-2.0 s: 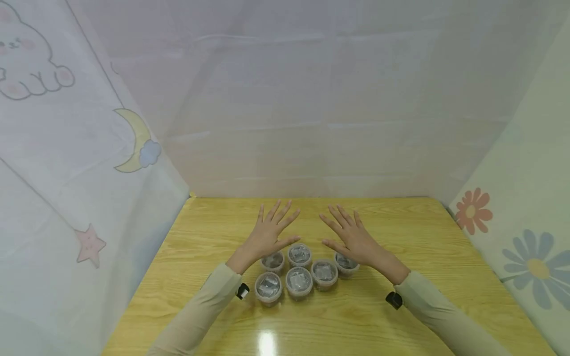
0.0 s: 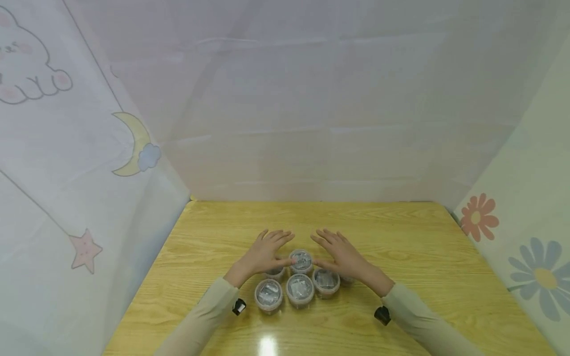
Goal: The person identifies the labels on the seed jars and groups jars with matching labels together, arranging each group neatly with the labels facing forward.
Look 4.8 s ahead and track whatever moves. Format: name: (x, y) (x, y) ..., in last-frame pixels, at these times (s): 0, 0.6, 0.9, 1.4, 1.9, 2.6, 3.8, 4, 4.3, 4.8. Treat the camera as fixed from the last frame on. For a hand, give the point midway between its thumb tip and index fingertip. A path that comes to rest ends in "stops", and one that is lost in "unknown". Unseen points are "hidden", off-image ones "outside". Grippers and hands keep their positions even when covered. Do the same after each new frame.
left hand: (300, 249) (299, 252) (299, 254) (298, 257) (299, 259) (300, 261) (301, 259) (301, 258) stops
right hand: (318, 250) (316, 253) (315, 254) (315, 256) (314, 258) (314, 261) (311, 260) stops

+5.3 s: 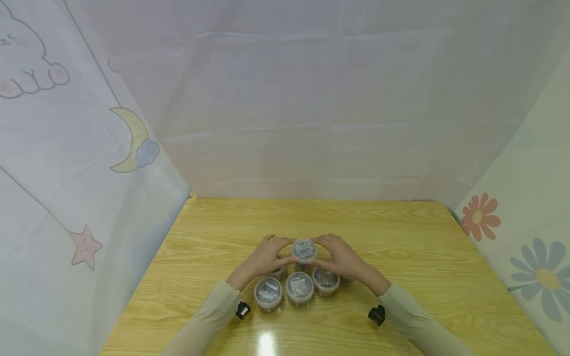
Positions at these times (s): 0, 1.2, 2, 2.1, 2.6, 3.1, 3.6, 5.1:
clear seed jar with purple label: (305, 252) (306, 249) (307, 247) (307, 246) (310, 245) (311, 244) stops
left hand: (305, 252) (307, 247) (308, 246) (308, 245) (310, 243) (312, 242) (313, 238) (315, 238)
right hand: (314, 253) (317, 248) (319, 246) (319, 246) (321, 244) (323, 243) (325, 240) (327, 236)

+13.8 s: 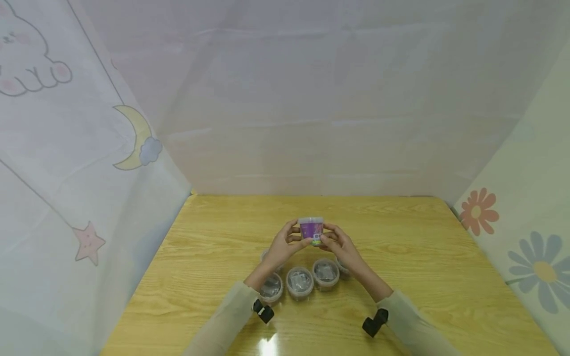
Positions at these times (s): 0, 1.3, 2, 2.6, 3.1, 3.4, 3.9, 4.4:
left hand: (310, 229) (308, 230) (307, 230) (306, 231) (306, 228) (303, 222) stops

